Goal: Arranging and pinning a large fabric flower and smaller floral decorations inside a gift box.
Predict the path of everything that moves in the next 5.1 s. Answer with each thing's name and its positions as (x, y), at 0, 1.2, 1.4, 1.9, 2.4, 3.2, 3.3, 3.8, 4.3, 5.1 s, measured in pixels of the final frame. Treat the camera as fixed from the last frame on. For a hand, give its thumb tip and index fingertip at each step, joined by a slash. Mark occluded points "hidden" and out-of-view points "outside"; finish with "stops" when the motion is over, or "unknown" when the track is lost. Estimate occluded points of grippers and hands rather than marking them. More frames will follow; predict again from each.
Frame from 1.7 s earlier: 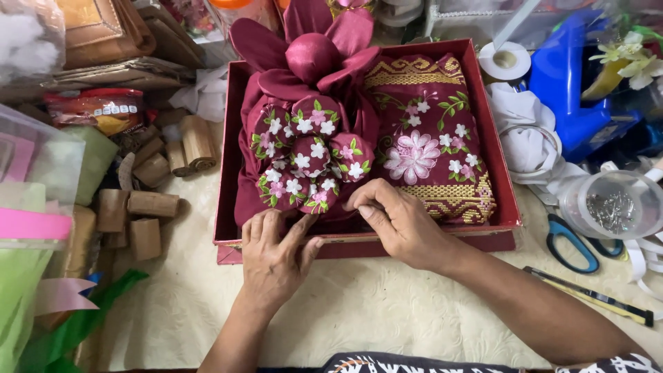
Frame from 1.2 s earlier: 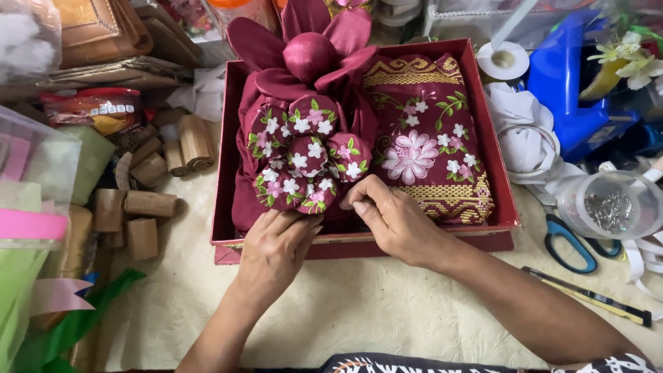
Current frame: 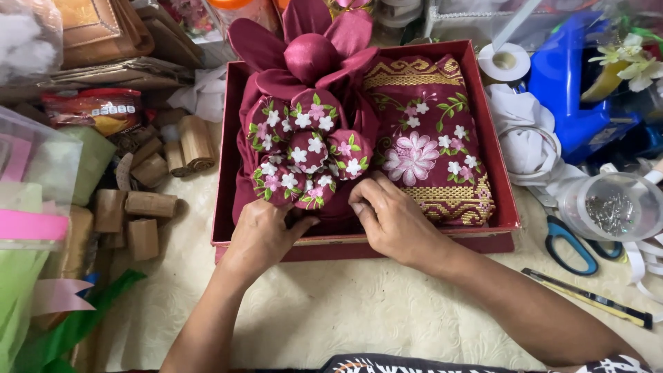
right hand: (357, 206)/(353, 204) (365, 214)/(363, 211) (367, 213)/(366, 211) (357, 212)/(354, 216) (354, 216)/(350, 220) (355, 207)/(350, 207) (355, 210)/(347, 208) (357, 211)/(341, 203) (354, 214)/(340, 206) (349, 208)/(335, 207)

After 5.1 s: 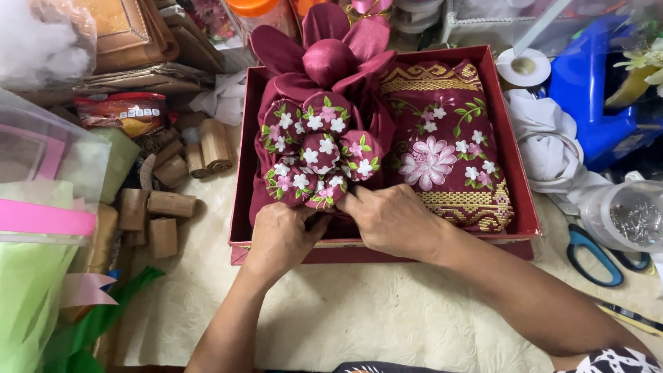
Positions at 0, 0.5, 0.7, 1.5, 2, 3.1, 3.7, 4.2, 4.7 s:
left hand: (326, 220)/(320, 218) (326, 222)/(320, 216) (326, 222)/(317, 219) (328, 219)/(309, 224) (324, 220)/(303, 228) (323, 222)/(303, 226) (323, 217)/(307, 214) (321, 218)/(307, 213) (290, 203)/(283, 206)
right hand: (365, 210)/(351, 209) (359, 204)/(356, 209) (356, 204)/(355, 206) (350, 209)/(357, 214) (354, 226)/(356, 234) (354, 225)/(363, 234) (369, 225)/(349, 226) (371, 232)/(365, 237) (385, 205)/(368, 195)

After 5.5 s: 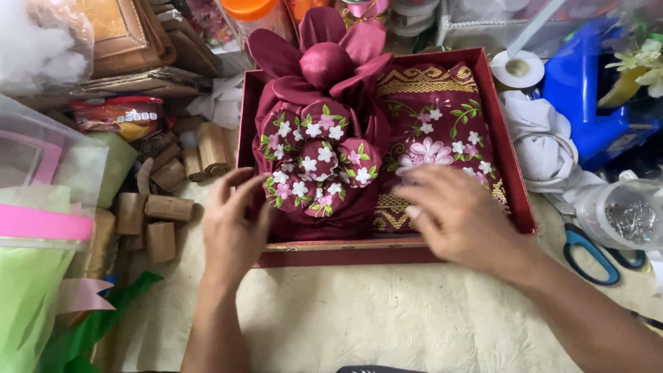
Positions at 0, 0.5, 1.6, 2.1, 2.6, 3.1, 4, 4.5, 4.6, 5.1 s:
red gift box with fabric arrangement: (380, 155) (375, 157) (350, 206) (353, 203) (351, 208) (359, 187) (340, 182) (333, 203) (344, 204) (389, 199)
left hand: (271, 201)/(266, 176) (246, 195)/(241, 171) (220, 169)/(227, 148) (202, 167)/(196, 156) (189, 170)/(197, 183) (187, 137)/(194, 144) (150, 109)/(158, 114) (162, 97)/(167, 111) (173, 96)/(177, 114) (264, 74)/(262, 88)
right hand: (410, 209)/(396, 195) (504, 182)/(503, 161) (462, 302)/(468, 301) (511, 163)/(530, 125) (492, 143)/(496, 142) (519, 136)/(523, 136) (516, 170)/(516, 166) (511, 240)/(506, 236) (516, 250)/(514, 239) (550, 262)/(549, 272)

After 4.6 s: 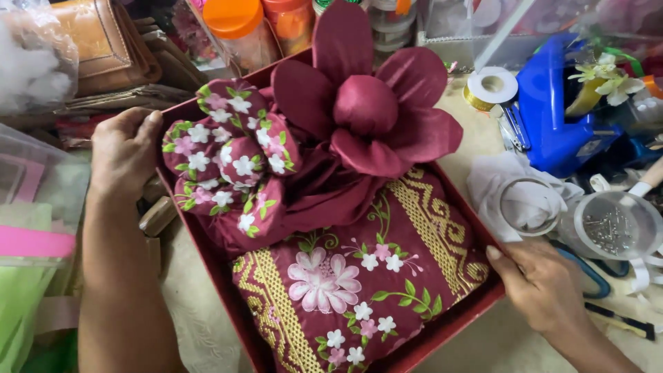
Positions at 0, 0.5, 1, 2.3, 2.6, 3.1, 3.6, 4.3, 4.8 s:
red gift box with fabric arrangement: (326, 216) (370, 209) (359, 190) (351, 191) (358, 190) stops
clear plastic tub of pins: (609, 226) (609, 226) (609, 226) (609, 226) (609, 226) (606, 235) (604, 203) (496, 145) (490, 144)
thin white tape roll: (529, 206) (529, 206) (529, 206) (529, 206) (529, 206) (529, 206) (529, 206) (529, 206) (540, 197)
left hand: (158, 116)/(162, 133) (247, 92)/(246, 106) (250, 80)/(249, 86) (233, 84)/(233, 75) (250, 118)/(251, 120) (365, 203)/(367, 169) (393, 327)/(398, 251) (387, 306)/(406, 295) (381, 312)/(405, 290)
right hand: (493, 255)/(491, 244) (525, 265)/(526, 276) (494, 241)/(499, 253) (479, 248)/(495, 267) (571, 247)/(568, 231) (647, 222)/(641, 206) (641, 173)/(635, 176) (512, 136)/(485, 123) (518, 179)/(497, 185)

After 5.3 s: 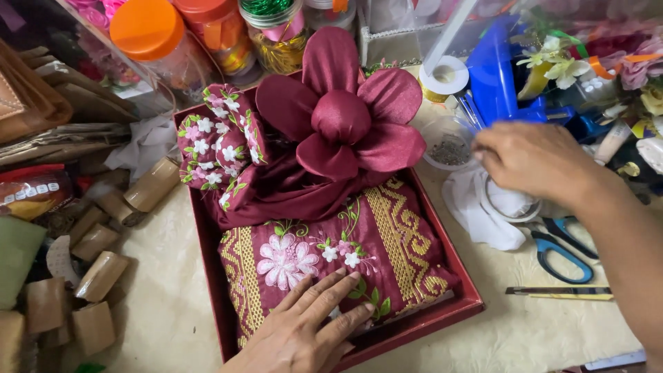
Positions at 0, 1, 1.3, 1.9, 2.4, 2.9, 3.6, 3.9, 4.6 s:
small metal straight pin: hidden hidden hidden (455, 129) (421, 200) (364, 317) (341, 246) (337, 228) (331, 221)
left hand: (354, 340)/(367, 307) (336, 321)/(347, 292) (336, 320)/(346, 291) (331, 311)/(346, 285) (372, 319)/(373, 276) (359, 320)/(357, 319) (285, 219)/(303, 187) (292, 213)/(304, 185) (302, 204)/(293, 173)
right hand: (482, 158)/(478, 160) (437, 149)/(450, 144) (465, 137)/(455, 134) (458, 124)/(456, 131) (420, 258)/(420, 267) (372, 318)/(371, 306) (344, 244)/(348, 243) (339, 230)/(342, 223) (343, 215)/(349, 211)

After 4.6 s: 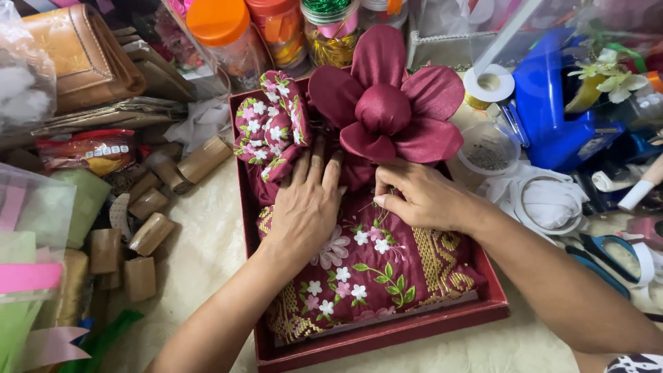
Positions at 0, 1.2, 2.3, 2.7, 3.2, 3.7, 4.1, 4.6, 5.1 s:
small metal straight pin: (369, 204) (367, 204) (384, 207) (436, 203) (455, 154) (449, 208) (359, 228) (359, 218) (363, 214)
left hand: (341, 188)/(336, 158) (283, 132)/(274, 86) (348, 176)/(349, 143) (346, 177)/(345, 143) (315, 173)/(319, 135) (297, 230)/(292, 205) (308, 230)/(292, 205) (250, 193)/(248, 186) (263, 202)/(256, 196)
right hand: (381, 200)/(387, 197) (378, 201)/(380, 198) (388, 203)/(397, 203) (448, 200)/(449, 209) (468, 151)/(475, 157) (460, 204)/(455, 203) (360, 227)/(371, 226) (362, 216)/(368, 218) (366, 210)/(369, 212)

